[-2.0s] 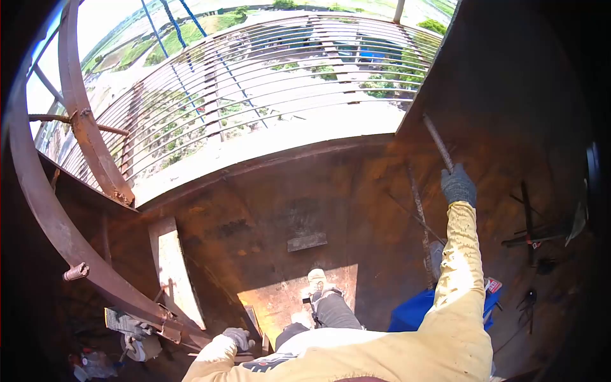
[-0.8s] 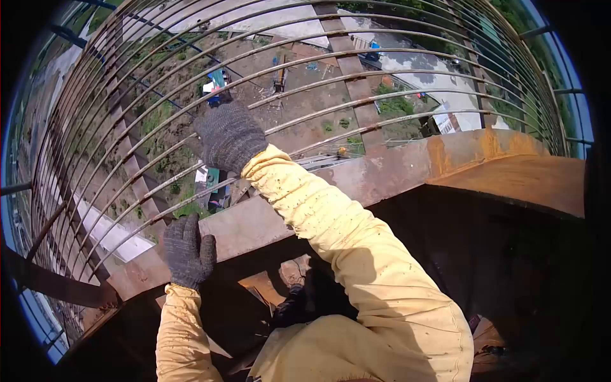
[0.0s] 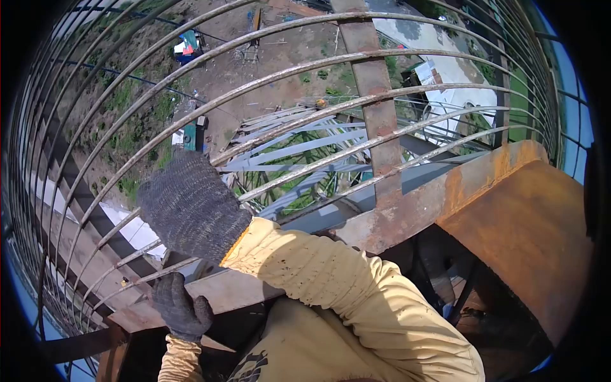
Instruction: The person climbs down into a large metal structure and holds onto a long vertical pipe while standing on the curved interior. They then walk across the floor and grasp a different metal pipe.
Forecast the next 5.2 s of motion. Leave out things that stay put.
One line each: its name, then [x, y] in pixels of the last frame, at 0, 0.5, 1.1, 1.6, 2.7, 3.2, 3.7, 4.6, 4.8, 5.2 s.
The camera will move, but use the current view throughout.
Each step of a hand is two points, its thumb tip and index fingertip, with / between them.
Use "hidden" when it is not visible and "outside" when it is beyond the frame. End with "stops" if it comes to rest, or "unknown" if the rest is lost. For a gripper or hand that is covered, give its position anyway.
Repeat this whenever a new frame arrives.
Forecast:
left hand: [198, 298]/[175, 276] [198, 299]/[175, 277] [200, 303]/[176, 286] [200, 316]/[177, 302] [201, 317]/[179, 302] [199, 321]/[176, 302] [200, 322]/[176, 311] [299, 358]/[299, 354] [322, 348]/[322, 344] [337, 344]/[336, 340]
right hand: [159, 211]/[164, 203] [160, 213]/[164, 206] [147, 221]/[159, 197] [133, 229]/[141, 205] [284, 354]/[289, 345] [281, 276]/[291, 257] [285, 284]/[292, 266] outside outside outside

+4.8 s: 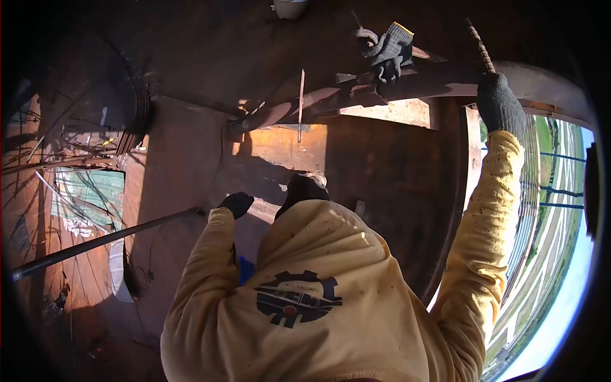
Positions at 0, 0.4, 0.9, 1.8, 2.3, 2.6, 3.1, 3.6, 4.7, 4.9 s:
left hand: [247, 202]/[249, 201] [235, 218]/[237, 217] [218, 229]/[218, 229] [193, 155]/[192, 155] [196, 222]/[198, 225] [187, 218]/[190, 222] [76, 252]/[76, 271] [55, 250]/[55, 264] stops
right hand: [486, 77]/[493, 85] [491, 81]/[491, 81] [490, 78]/[493, 81] [494, 77]/[507, 78] [492, 53]/[506, 54] [475, 31]/[490, 32] [467, 39]/[482, 41] [250, 35]/[259, 22] [159, 104]/[163, 93] [160, 104]/[165, 92]

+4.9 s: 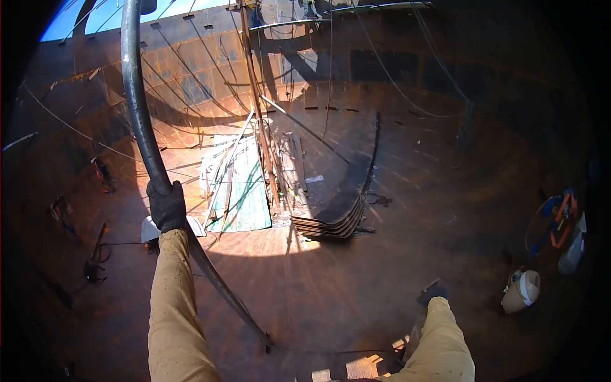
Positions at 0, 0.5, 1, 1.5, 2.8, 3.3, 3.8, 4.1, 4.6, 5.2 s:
left hand: [176, 182]/[157, 179] [175, 183]/[158, 179] [158, 133]/[146, 131] stops

